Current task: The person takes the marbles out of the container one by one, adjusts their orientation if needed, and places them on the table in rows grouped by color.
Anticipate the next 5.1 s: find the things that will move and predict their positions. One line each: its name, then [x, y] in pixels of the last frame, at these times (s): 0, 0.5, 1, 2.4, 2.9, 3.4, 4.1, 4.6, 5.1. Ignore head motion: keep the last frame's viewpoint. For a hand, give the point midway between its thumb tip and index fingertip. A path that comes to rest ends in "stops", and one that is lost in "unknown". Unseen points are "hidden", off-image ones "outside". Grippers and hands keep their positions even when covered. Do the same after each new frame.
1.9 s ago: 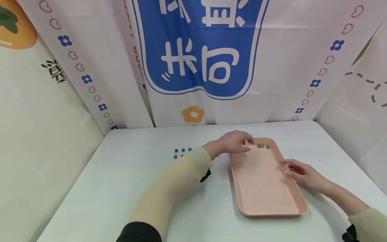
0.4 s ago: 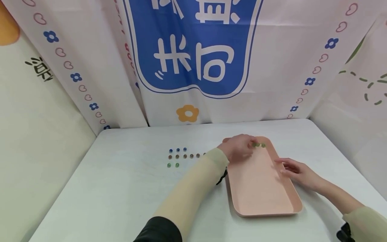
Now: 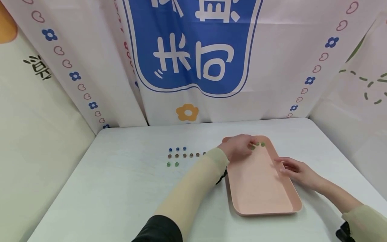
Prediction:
green marble: [253, 147] [251, 149] [250, 151] [216, 155] [195, 150] [183, 156] [184, 162] stops
left hand: [248, 148] [245, 150] [243, 150] [211, 156] [191, 152] [178, 158] [179, 164] [179, 164] [186, 151]

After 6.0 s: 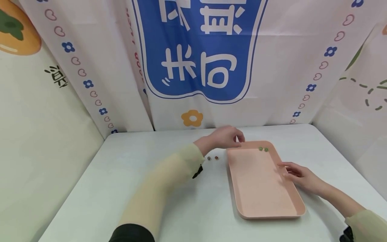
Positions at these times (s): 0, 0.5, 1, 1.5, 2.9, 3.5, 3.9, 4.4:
green marble: [261, 149] [261, 149] [261, 149] [261, 148] [254, 153] [247, 157] [240, 161] [227, 160]
left hand: [236, 144] [248, 141] [257, 146] [256, 151] [248, 153] [243, 158] [236, 161] [224, 161]

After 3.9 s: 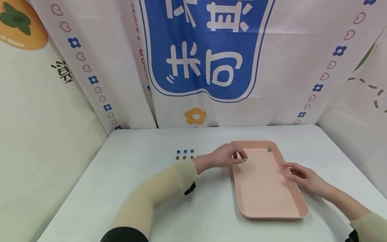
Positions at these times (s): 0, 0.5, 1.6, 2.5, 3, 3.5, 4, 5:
green marble: [244, 160] [230, 159] [199, 162] [198, 165] stops
left hand: [239, 160] [227, 160] [194, 163] [193, 164] [201, 152] [227, 152] [242, 145] [261, 142]

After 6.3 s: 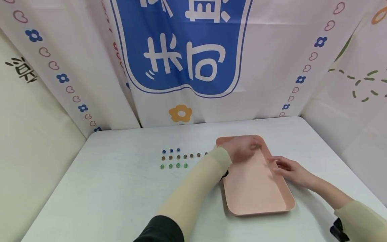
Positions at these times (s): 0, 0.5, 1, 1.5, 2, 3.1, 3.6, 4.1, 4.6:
green marble: [255, 147] [252, 150] [247, 151] [243, 151] [237, 157] [214, 155] [196, 157] [192, 162] [192, 164]
left hand: [253, 148] [245, 150] [241, 150] [238, 151] [232, 157] [209, 155] [191, 158] [187, 164] [187, 166]

